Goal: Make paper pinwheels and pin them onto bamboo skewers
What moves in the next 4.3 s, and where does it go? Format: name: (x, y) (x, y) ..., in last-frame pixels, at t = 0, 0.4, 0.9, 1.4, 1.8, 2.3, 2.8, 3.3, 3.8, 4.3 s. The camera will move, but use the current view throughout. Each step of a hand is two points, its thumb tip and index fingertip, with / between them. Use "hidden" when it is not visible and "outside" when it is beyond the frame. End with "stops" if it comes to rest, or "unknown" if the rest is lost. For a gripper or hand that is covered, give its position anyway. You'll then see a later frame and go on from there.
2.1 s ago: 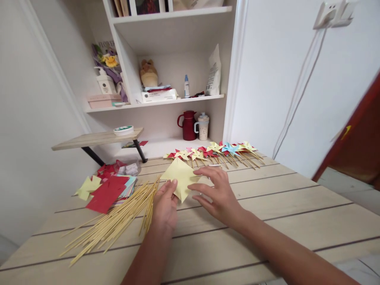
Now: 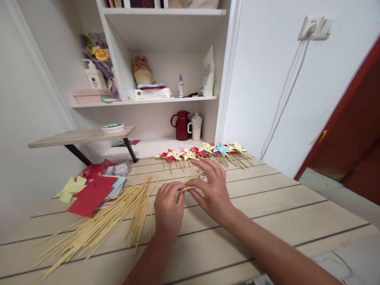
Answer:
yellow paper pinwheel: (186, 188) (196, 180) (194, 181) (188, 186) (174, 182) (177, 183) (182, 183) (184, 182) (184, 184) (185, 186)
left hand: (184, 190)/(189, 188) (183, 183)/(176, 172) (193, 188)/(189, 182) (185, 185)/(184, 187) (171, 182)/(172, 177) (179, 184)/(181, 184) (182, 185)/(181, 186) (184, 186)/(183, 187) (186, 187)/(186, 187) (180, 187)/(182, 187)
right hand: (190, 186)/(187, 184) (194, 179)/(194, 176) (193, 183)/(192, 182) (197, 174)/(195, 173) (192, 189)/(183, 180) (186, 191)/(185, 193) (188, 185)/(191, 189) (188, 185)/(191, 190) (187, 186)/(190, 190) (190, 184)/(190, 169)

